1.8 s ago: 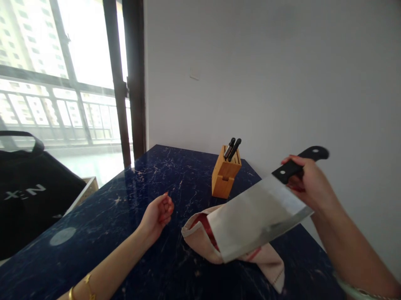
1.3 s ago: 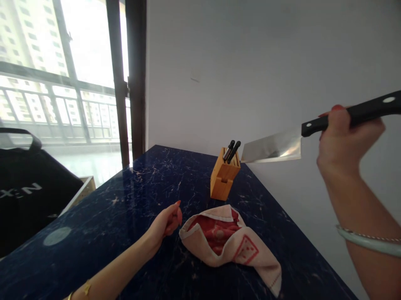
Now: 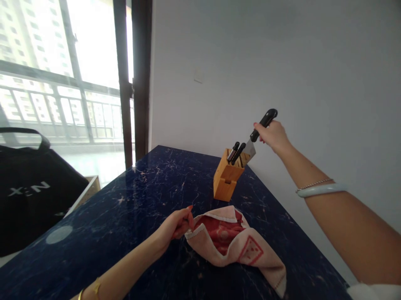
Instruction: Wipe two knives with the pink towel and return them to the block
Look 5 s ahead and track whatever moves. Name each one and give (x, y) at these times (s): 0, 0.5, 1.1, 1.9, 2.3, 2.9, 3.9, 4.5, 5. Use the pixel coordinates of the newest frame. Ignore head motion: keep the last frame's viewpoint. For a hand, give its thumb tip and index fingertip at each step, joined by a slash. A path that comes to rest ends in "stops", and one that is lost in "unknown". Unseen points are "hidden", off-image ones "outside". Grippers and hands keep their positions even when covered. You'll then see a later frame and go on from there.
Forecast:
black-handled cleaver: (255, 136) (246, 146) stops
pink and red towel: (233, 242) (233, 242) (235, 240) (234, 240) (231, 238) (215, 233) (212, 216) stops
left hand: (191, 207)/(193, 228) (192, 207)/(194, 229) (197, 217)/(196, 224) (193, 228)/(189, 233) (178, 228)/(181, 229) (167, 198)/(168, 199) (195, 201)/(199, 200) (199, 213)/(204, 202) (204, 211)/(202, 215)
right hand: (255, 125)/(258, 132) (241, 145)/(242, 151) (255, 193)/(250, 188) (244, 220)/(246, 219) (244, 221)/(244, 225) (231, 220)/(232, 224) (222, 205)/(222, 207) (219, 198)/(219, 200) (225, 208)/(228, 215)

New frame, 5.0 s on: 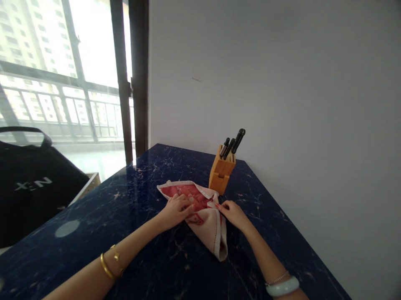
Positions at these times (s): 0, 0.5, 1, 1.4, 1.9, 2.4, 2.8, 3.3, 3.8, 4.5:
pink and red towel: (200, 211) (198, 218) (200, 226) (199, 226) (198, 237) (197, 241) stops
left hand: (195, 207)/(193, 211) (181, 230)/(179, 223) (154, 243)/(172, 228) (155, 242)/(168, 242) (152, 247)/(156, 252) (163, 208)/(162, 205) (164, 202)/(164, 201) (168, 204)/(170, 201) (169, 202)/(171, 200) (172, 206)/(173, 196)
right hand: (218, 205)/(220, 211) (222, 217)/(226, 222) (246, 235)/(250, 238) (236, 230)/(235, 233) (238, 229)/(241, 228) (240, 232)/(241, 236) (225, 214)/(225, 209) (230, 197)/(229, 199) (229, 201)/(222, 198) (224, 193)/(216, 187)

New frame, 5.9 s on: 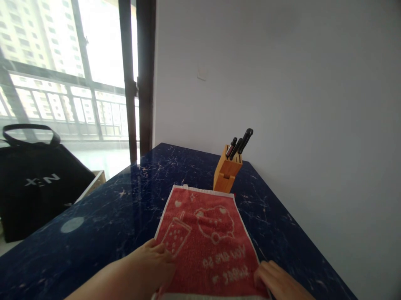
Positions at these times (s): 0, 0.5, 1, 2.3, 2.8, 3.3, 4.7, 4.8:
pink and red towel: (206, 238) (205, 242) (212, 248) (209, 219) (208, 219) (211, 220) (215, 228) (216, 228)
left hand: outside/(169, 292) (137, 293)/(159, 293) (151, 260)/(169, 255) (176, 191)/(183, 183) (157, 236)/(170, 223) (160, 227)/(165, 227) (199, 214)/(204, 214) (207, 224)/(212, 223)

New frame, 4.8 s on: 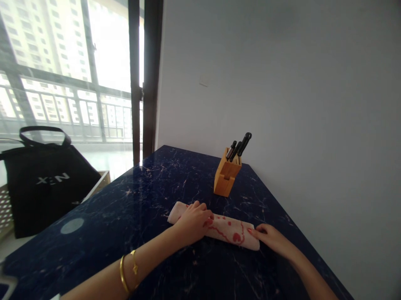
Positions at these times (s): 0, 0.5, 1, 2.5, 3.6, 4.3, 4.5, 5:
black-handled cleaver: (244, 143) (244, 143) (244, 143) (244, 143) (244, 143) (245, 144) (254, 146) (258, 148)
pink and red towel: (216, 227) (218, 225) (198, 219) (189, 219) (230, 218) stops
wooden knife block: (227, 173) (227, 173) (227, 173) (227, 173) (227, 173) (229, 171) (235, 173) (240, 175)
left hand: (208, 221)/(213, 221) (209, 224)/(215, 222) (179, 196)/(182, 195) (174, 203)/(173, 203) (177, 211)/(179, 212) stops
right hand: (250, 229)/(255, 235) (246, 213)/(253, 213) (201, 189)/(206, 187) (208, 220)/(213, 212) (243, 202)/(248, 192) (221, 173)/(241, 169) (228, 175)/(249, 171) (234, 178)/(254, 174)

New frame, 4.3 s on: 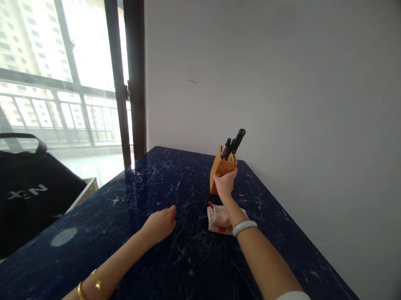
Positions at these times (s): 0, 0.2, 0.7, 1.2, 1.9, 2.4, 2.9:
black-handled cleaver: (238, 141) (248, 143) (252, 144) stops
pink and red towel: (222, 220) (222, 220) (222, 220) (222, 220) (229, 219) (236, 207) (238, 205)
wooden knife block: (223, 171) (230, 172) (235, 173) stops
right hand: (216, 173)/(236, 167) (223, 174)/(244, 169) (229, 176)/(250, 171) (229, 177)/(251, 171) (246, 212)/(251, 225) (248, 207)/(249, 212) (251, 201)/(255, 209)

